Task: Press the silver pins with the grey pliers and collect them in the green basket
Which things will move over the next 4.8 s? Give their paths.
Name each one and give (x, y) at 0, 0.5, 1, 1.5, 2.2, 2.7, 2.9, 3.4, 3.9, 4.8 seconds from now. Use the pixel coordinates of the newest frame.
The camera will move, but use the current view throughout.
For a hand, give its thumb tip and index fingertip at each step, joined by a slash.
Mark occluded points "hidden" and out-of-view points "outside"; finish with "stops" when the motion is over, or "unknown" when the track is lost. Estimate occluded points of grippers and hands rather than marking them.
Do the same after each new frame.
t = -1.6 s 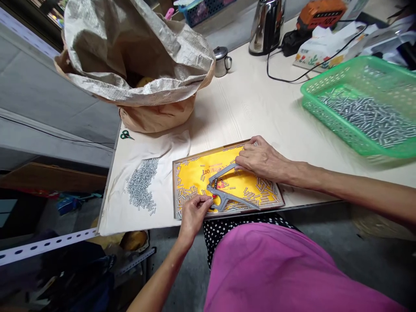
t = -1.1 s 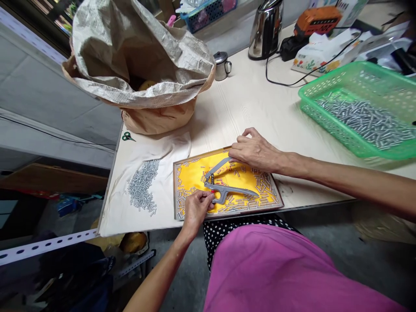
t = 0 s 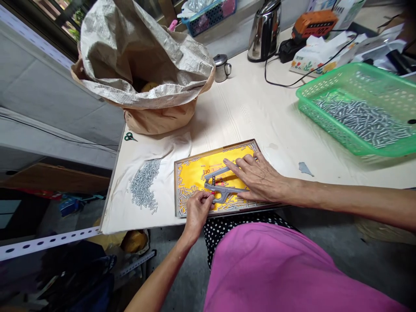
grey pliers: (220, 185) (221, 186) (220, 185) (222, 177) (219, 168) (228, 180) (228, 187) stops
left hand: (215, 194)/(214, 198) (214, 195)/(214, 199) (213, 195)/(210, 190) (223, 180)/(221, 168) (235, 184)/(237, 181) (172, 175)/(175, 174) (147, 187)/(150, 186) (147, 186)/(150, 189) (147, 187)/(149, 188) (149, 190)/(151, 193)
right hand: (237, 191)/(226, 162) (239, 188)/(228, 163) (235, 186)/(226, 164) (235, 172)/(228, 170) (244, 167)/(243, 157) (251, 155)/(251, 157) (245, 162)/(249, 163) (237, 164)/(244, 165) (238, 166)/(243, 166) (238, 167)/(244, 168)

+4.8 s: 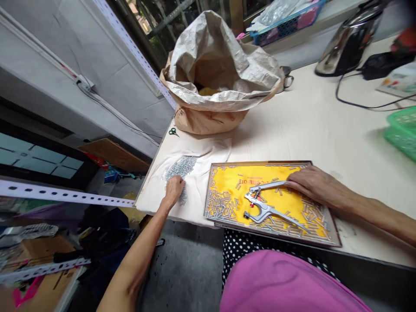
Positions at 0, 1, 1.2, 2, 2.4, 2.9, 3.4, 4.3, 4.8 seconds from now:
grey pliers: (264, 204) (261, 198) (261, 199) (264, 203) (262, 202) (265, 200) (269, 192) (270, 188) (266, 202)
left hand: (183, 182)/(184, 184) (253, 205)/(247, 209) (252, 208)/(246, 210) (250, 210)/(246, 212) (247, 208)/(247, 211) (263, 206)/(263, 183) (268, 194)/(263, 191) (199, 192)/(201, 193) (178, 203)/(182, 205)
right hand: (285, 185)/(290, 188) (275, 175)/(279, 174) (275, 176)/(278, 175) (278, 224)/(269, 180) (279, 211)/(270, 182) (273, 207)/(265, 182) (284, 190)/(278, 194) (314, 178)/(316, 179) (302, 188)/(305, 191)

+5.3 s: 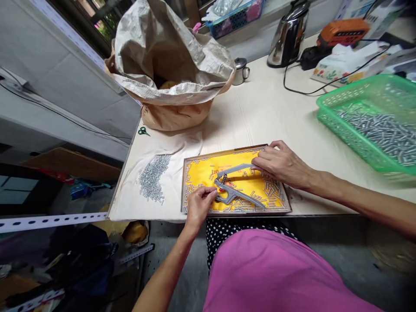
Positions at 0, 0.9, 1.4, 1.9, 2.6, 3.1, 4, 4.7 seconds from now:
grey pliers: (231, 188) (232, 189) (230, 187) (232, 181) (237, 171) (241, 181) (234, 193) (234, 188)
left hand: (218, 192)/(218, 191) (218, 196)/(219, 199) (217, 195)/(217, 199) (230, 184)/(229, 167) (243, 186)/(250, 183) (185, 183)/(187, 182) (146, 200)/(148, 201) (226, 195)/(222, 198)
right hand: (253, 166)/(259, 167) (244, 203)/(240, 168) (248, 193)/(239, 172) (244, 179)/(231, 166) (254, 172)/(250, 159) (269, 163)/(270, 160) (257, 172)/(257, 170) (251, 163)/(255, 164)

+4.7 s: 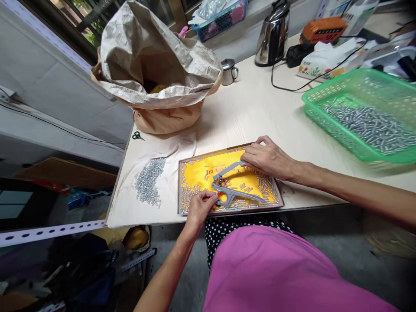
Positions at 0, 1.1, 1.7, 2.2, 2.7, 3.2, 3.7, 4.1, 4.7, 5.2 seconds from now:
grey pliers: (228, 187) (229, 187) (229, 188) (226, 187) (231, 179) (229, 169) (228, 181) (227, 190) (224, 188) (226, 186)
left hand: (221, 195)/(217, 197) (224, 198)/(218, 200) (224, 199)/(219, 201) (222, 197)/(216, 185) (229, 184)/(230, 177) (239, 186)/(244, 181) (162, 192)/(164, 192) (151, 209)/(155, 206) (194, 198)/(193, 197) (219, 194)/(216, 198)
right hand: (242, 162)/(247, 162) (238, 190)/(238, 163) (240, 196)/(233, 167) (242, 188)/(229, 171) (243, 176)/(240, 181) (252, 168)/(252, 160) unknown

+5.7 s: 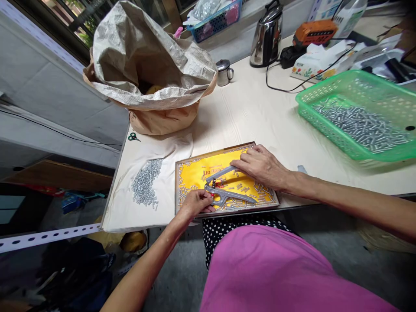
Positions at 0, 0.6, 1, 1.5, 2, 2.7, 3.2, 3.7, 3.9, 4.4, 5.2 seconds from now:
grey pliers: (222, 189) (222, 190) (222, 189) (222, 180) (222, 174) (233, 183) (229, 189) (223, 188) stops
left hand: (215, 198)/(211, 201) (214, 198)/(212, 201) (214, 197)/(211, 194) (222, 186)/(220, 170) (226, 185)/(226, 177) (151, 202)/(152, 207) (149, 208)/(151, 208) (210, 195)/(209, 194) (214, 194)/(213, 195) (218, 197)/(215, 200) (216, 197)/(214, 202)
right hand: (236, 169)/(236, 166) (235, 199)/(227, 168) (238, 192)/(228, 168) (230, 182)/(226, 174) (229, 184)/(227, 168) (256, 164)/(259, 159) (244, 168)/(248, 164) (235, 165)/(243, 162) (236, 165)/(243, 163) (237, 166)/(242, 164) (236, 198)/(230, 166)

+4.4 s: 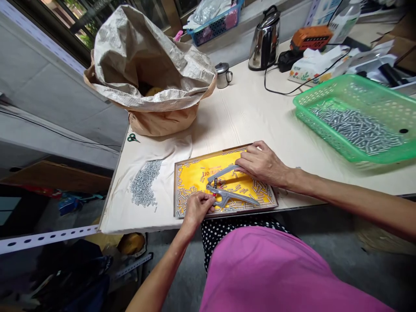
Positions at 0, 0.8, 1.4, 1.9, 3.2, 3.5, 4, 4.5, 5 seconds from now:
grey pliers: (224, 189) (223, 191) (223, 190) (228, 180) (223, 186) (223, 192) (219, 193) (218, 190) (220, 190)
left hand: (217, 198)/(214, 201) (215, 199)/(213, 203) (223, 196)/(222, 174) (226, 184)/(225, 173) (154, 207)/(158, 206) (152, 205)/(155, 205) (153, 210)/(156, 212) (210, 196)/(209, 198) (210, 198)/(209, 201)
right hand: (236, 167)/(241, 166) (235, 199)/(229, 167) (233, 190)/(220, 174) (238, 177)/(237, 180) (248, 169)/(252, 168) (246, 173)/(251, 173) (240, 173)/(244, 172) (233, 166)/(239, 166) (235, 167)/(240, 167)

